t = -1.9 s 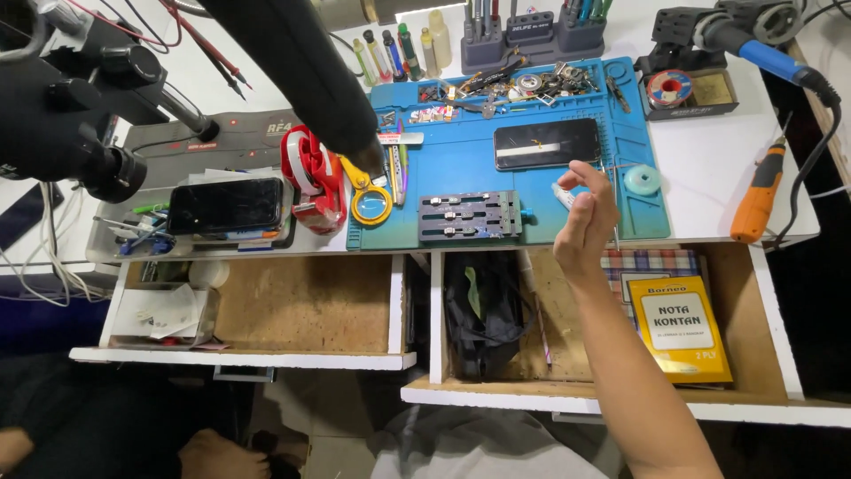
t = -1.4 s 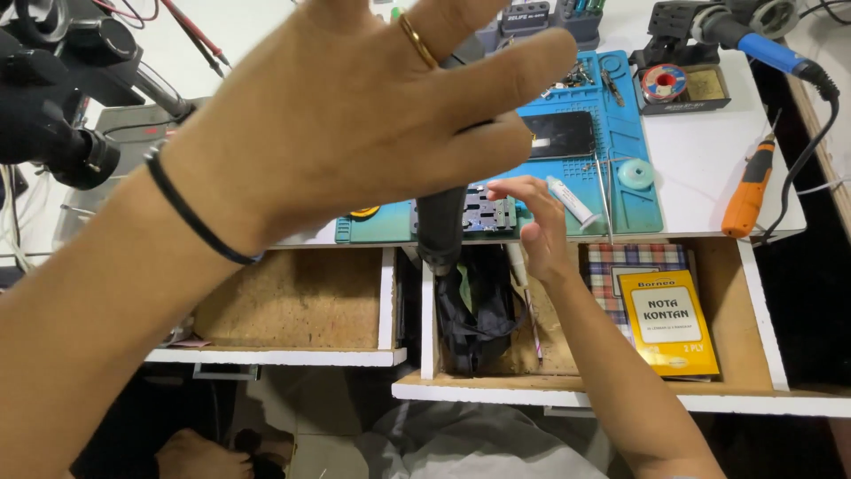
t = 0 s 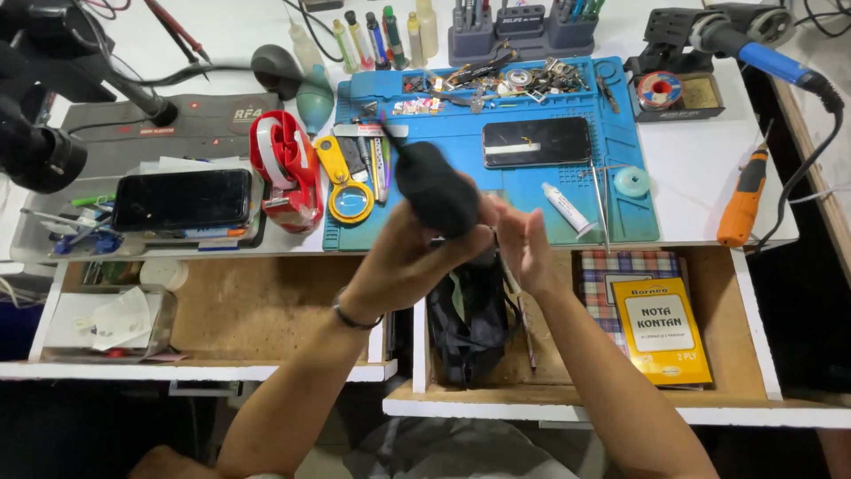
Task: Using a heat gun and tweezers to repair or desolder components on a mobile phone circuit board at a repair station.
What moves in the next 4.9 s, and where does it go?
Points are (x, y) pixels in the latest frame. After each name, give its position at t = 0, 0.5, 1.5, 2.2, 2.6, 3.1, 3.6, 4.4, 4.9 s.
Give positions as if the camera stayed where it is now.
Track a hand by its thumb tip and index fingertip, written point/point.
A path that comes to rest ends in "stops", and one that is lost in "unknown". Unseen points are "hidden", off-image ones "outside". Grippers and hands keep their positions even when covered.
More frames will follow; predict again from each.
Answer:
black heat gun: (439, 193) (319, 184) (242, 207) (249, 206) (255, 178) (351, 106) (423, 119) (452, 124) (482, 142)
curved metal tweezers: (600, 202) (600, 202) (602, 185) (618, 153) (538, 184) (535, 261) (528, 266) stops
left hand: (482, 240)/(488, 213) (437, 172)/(397, 160) (120, 201)/(167, 193) (127, 201)/(176, 190) (217, 151)/(196, 113) (409, 116)/(392, 100) (490, 134)/(478, 162) (507, 145)/(481, 143) (527, 162)/(497, 149)
right hand: (542, 211)/(463, 193) (583, 183)/(499, 165) (594, 203)/(611, 207) (622, 171)/(621, 172) (544, 195)/(543, 204) (541, 267)/(541, 267) stops

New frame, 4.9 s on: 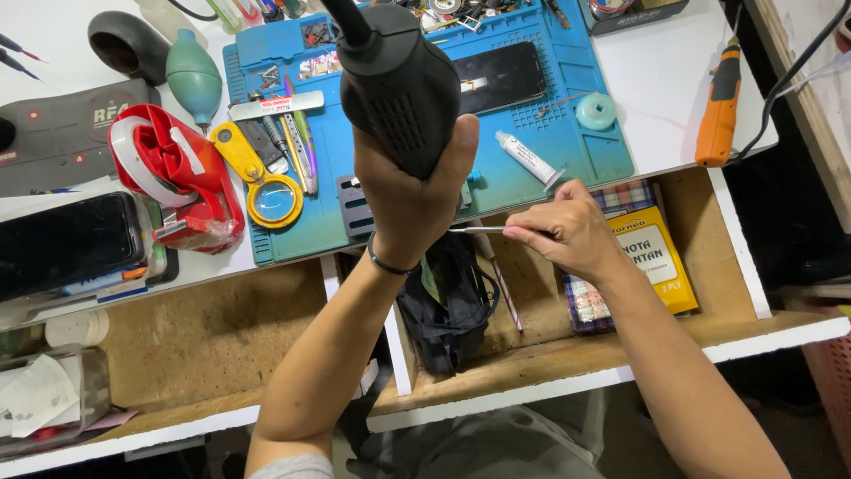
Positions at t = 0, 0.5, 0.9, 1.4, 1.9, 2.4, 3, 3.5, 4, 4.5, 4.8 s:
black heat gun: (403, 104) (405, 101) (387, 97) (375, 90) (380, 92) (373, 89) (384, 93) (383, 89) stops
left hand: (466, 121)/(425, 109) (469, 119)/(423, 95) (450, 109)/(407, 97) (444, 103)/(395, 82) (446, 104)/(401, 90) (441, 101)/(395, 83) (448, 103)/(399, 79) (447, 100)/(400, 69) (447, 101)/(400, 68) (446, 99)/(393, 58) (447, 100)/(393, 60)

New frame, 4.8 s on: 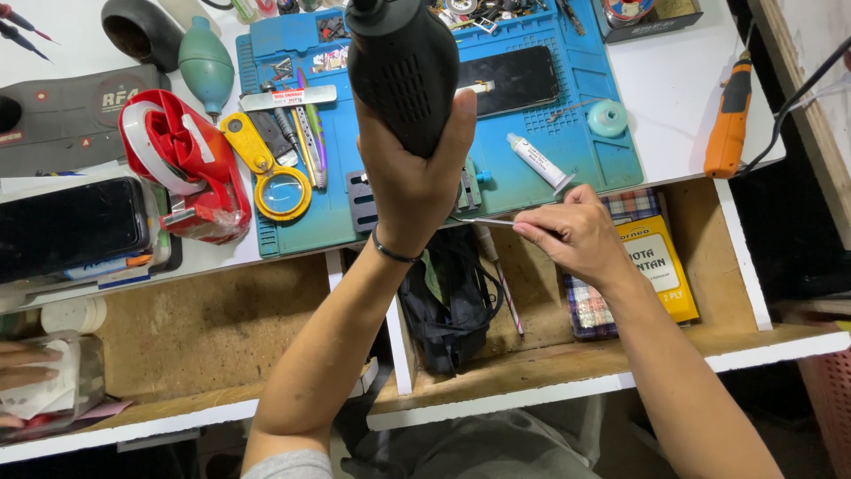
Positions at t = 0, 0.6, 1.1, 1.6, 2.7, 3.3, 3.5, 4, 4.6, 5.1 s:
left hand: (469, 98)/(418, 55) (464, 95)/(410, 45) (462, 103)/(405, 51) (466, 99)/(413, 51) (463, 93)/(412, 48) (466, 94)/(408, 40) (464, 92)/(409, 39) (465, 94)/(409, 49) (466, 95)/(403, 42) (463, 94)/(404, 43)

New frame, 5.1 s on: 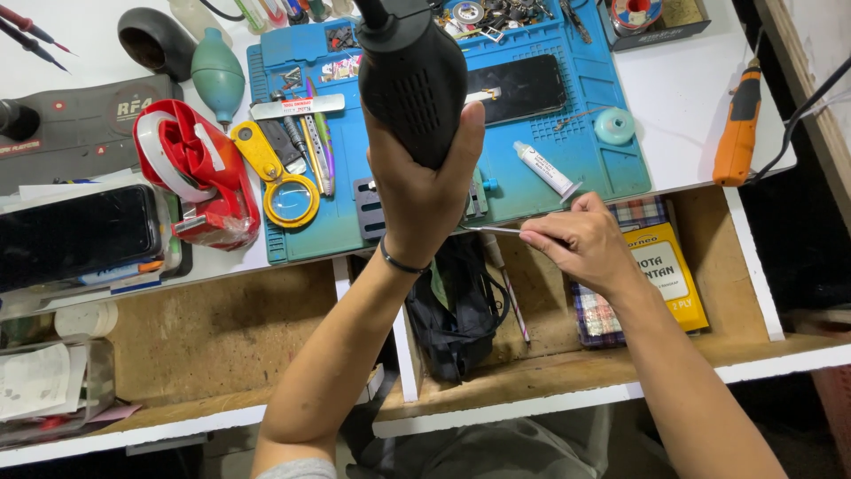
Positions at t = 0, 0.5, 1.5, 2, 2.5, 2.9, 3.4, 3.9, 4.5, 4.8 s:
black heat gun: (414, 93) (411, 93) (414, 95) (409, 97) (402, 97) (409, 96) (410, 95) (395, 89) (408, 93) (402, 92)

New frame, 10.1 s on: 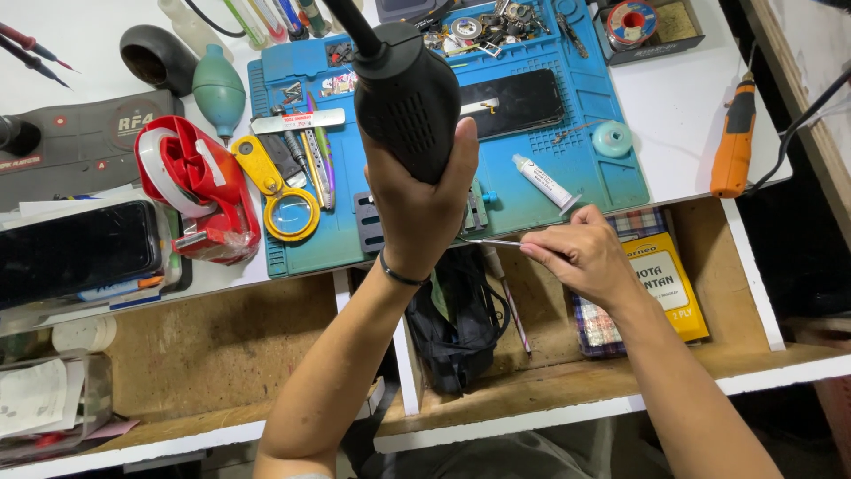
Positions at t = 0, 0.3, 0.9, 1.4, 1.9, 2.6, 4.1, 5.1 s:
curved metal tweezers: (513, 243) (514, 245) (513, 253) (551, 200) (548, 207) (527, 232) (508, 250) (506, 259)
right hand: (526, 247)/(515, 240) (526, 247)/(514, 240) (525, 257)/(521, 246) (570, 222)/(555, 208) (557, 222)/(556, 201) (540, 244)/(532, 226) (523, 253)/(509, 238) (527, 267)/(520, 270)

